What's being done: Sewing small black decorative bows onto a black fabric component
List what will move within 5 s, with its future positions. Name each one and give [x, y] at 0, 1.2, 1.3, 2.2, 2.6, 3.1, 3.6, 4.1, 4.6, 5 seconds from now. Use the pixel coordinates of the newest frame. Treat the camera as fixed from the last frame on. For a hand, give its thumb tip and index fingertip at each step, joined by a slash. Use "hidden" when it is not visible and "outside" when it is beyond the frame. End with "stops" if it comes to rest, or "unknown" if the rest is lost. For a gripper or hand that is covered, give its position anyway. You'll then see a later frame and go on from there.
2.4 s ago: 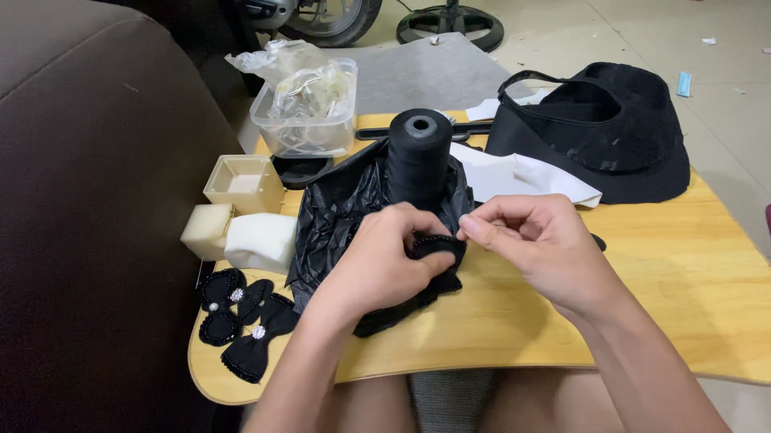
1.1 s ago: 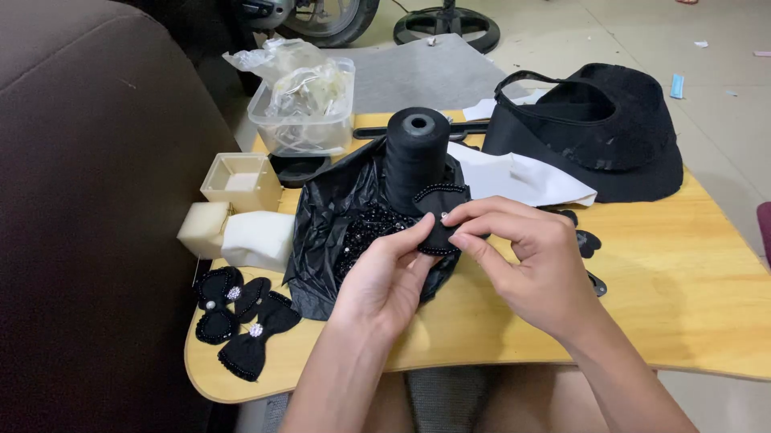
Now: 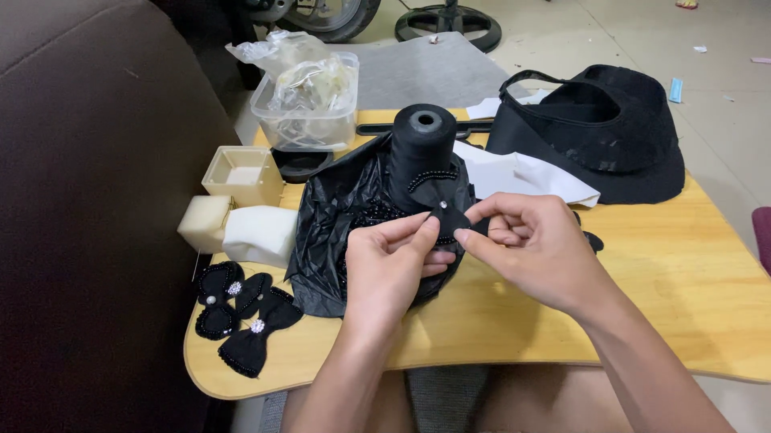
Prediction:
black beaded bow with rhinestone: [443, 207] [450, 211] [448, 209] [322, 214] [315, 208] [344, 193] [359, 194] [361, 194] [366, 194] [367, 194]
threaded sewing needle: hidden hidden hidden [496, 208] [518, 177] [392, 218] [394, 228] [395, 228] stops
left hand: [436, 221]/[439, 215] [461, 239]/[452, 229] [460, 239]/[454, 229] [331, 243]/[319, 227] [335, 235]/[321, 224] [370, 222]/[347, 209] [385, 226]/[361, 207] [386, 226]/[365, 208] stops
right hand: [461, 234]/[468, 235] [465, 238]/[472, 227] [470, 232]/[471, 223] [506, 210]/[508, 228] [574, 154]/[568, 177] [400, 234]/[385, 240] [397, 240]/[389, 251] [398, 238]/[391, 250] stops

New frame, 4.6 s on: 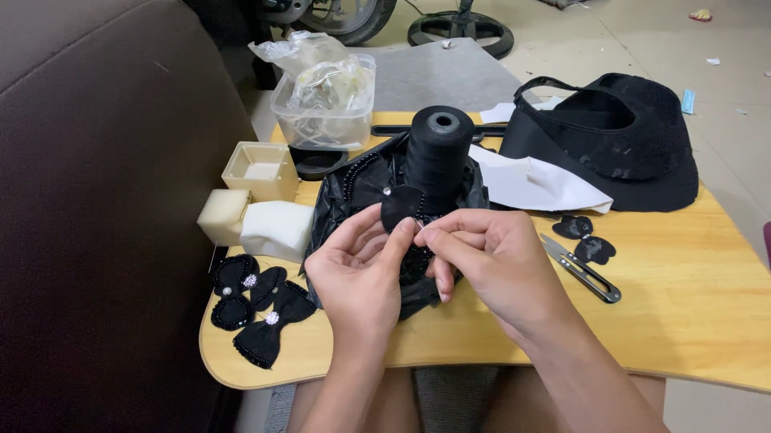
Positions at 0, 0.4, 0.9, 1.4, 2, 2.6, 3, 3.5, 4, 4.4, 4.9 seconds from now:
black beaded bow with rhinestone: [387, 192] [388, 192] [398, 207] [406, 227] [398, 221] [389, 210] [369, 207] [396, 210] [445, 242] [435, 248] [373, 230]
threaded sewing needle: [419, 224] [420, 222] [419, 228] hidden hidden hidden [611, 203] hidden hidden hidden [526, 181]
left hand: [410, 224]/[390, 206] [410, 223]/[386, 207] [410, 224]/[403, 220] [417, 234]/[410, 216] [427, 236]/[418, 217] [418, 228]/[419, 225] [395, 235]/[391, 229] [414, 225]/[412, 228] [435, 248]/[392, 219] [467, 256]/[471, 262] [400, 225]/[403, 224]
right hand: [423, 234]/[415, 249] [423, 233]/[415, 248] [420, 236]/[419, 250] [424, 226]/[416, 244] [414, 228]/[430, 234] [521, 183]/[512, 179] [624, 153]/[620, 168] [529, 180]/[517, 179] [464, 236]/[459, 232] [478, 218]/[468, 212] [531, 191]/[514, 193]

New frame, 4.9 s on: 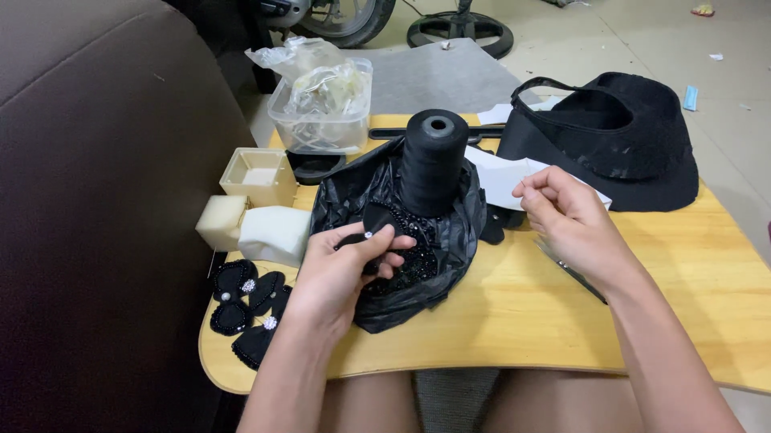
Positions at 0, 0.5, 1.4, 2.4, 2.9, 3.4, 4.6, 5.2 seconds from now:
black beaded bow with rhinestone: [369, 235] [376, 239] [405, 241] [417, 244] [420, 244] [420, 244] [432, 243] [426, 248]
threaded sewing needle: [520, 184] [504, 194] [461, 227] [457, 236] [458, 237] [458, 237] hidden hidden
left hand: [395, 229]/[399, 228] [390, 215]/[401, 223] [429, 230]/[429, 239] [446, 239]/[443, 252] [447, 240]/[448, 250] [446, 239]/[450, 248] [457, 239]/[459, 247] [444, 246]/[449, 252]
right hand: [526, 194]/[509, 196] [511, 196]/[501, 190] [466, 228]/[461, 228] [458, 231]/[456, 232] [458, 233]/[456, 232] [456, 236]/[456, 235] [460, 238]/[462, 227] [446, 234]/[446, 234]

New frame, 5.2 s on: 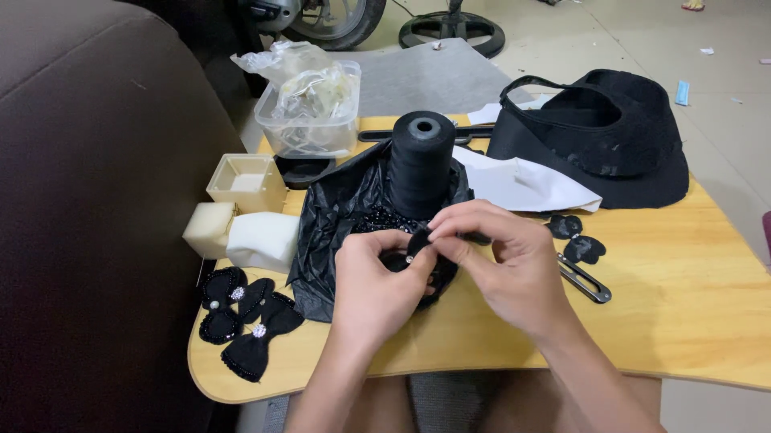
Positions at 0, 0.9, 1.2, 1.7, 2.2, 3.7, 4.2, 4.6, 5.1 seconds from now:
black beaded bow with rhinestone: [413, 251] [375, 251] [380, 252] [379, 254] [387, 251] [399, 249] [407, 247] [419, 238] [395, 240]
threaded sewing needle: hidden [433, 245] [415, 250] [414, 252] [420, 253] hidden hidden hidden [520, 181]
left hand: [432, 248]/[437, 255] [396, 247]/[398, 259] [400, 248]/[399, 257] [401, 249]/[397, 259] [409, 261]/[410, 258] [411, 271]/[393, 287] [418, 271]/[406, 278] [431, 258]/[430, 275] [417, 265]/[417, 286]
right hand: [431, 237]/[432, 237] [438, 249]/[434, 256] [429, 259]/[424, 275] [427, 260]/[423, 274] [430, 258]/[422, 257] [637, 133]/[628, 151] [496, 186]/[486, 198] [435, 247]/[434, 254] [503, 210]/[493, 199]

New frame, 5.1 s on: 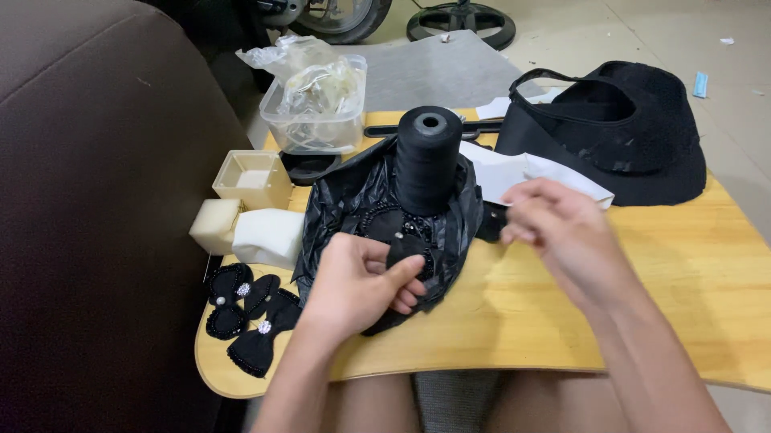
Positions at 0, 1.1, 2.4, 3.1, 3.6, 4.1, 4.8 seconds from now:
black beaded bow with rhinestone: [399, 237] [519, 254] [508, 254] stops
threaded sewing needle: [528, 177] hidden [392, 244] [380, 272] [379, 271] [375, 269] [369, 277]
left hand: [421, 262]/[422, 283] [517, 257]/[485, 285] [319, 265]/[333, 257] stops
right hand: [510, 207]/[499, 196] [746, 175]/[740, 184] [399, 245]/[394, 238] [400, 277]/[386, 276] [401, 277]/[386, 276] [396, 274]/[380, 271] [390, 281]/[376, 282]

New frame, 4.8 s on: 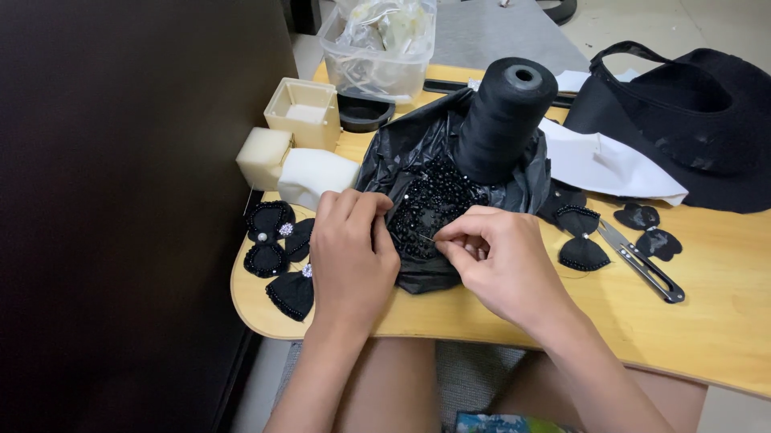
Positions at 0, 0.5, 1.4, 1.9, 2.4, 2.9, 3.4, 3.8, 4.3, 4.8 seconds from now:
threaded sewing needle: [426, 238] [422, 234] [442, 231] [436, 232] [441, 242] [437, 249] [435, 239] [447, 247] [447, 249] [441, 246]
right hand: [448, 246]/[434, 245] [439, 240]/[421, 226] [464, 241]/[451, 236] [457, 240]/[447, 234] [465, 253]/[451, 246] [461, 259]/[446, 257] [457, 245]/[440, 241] [471, 256]/[458, 254] [471, 255]/[457, 254] [455, 246]/[435, 243]

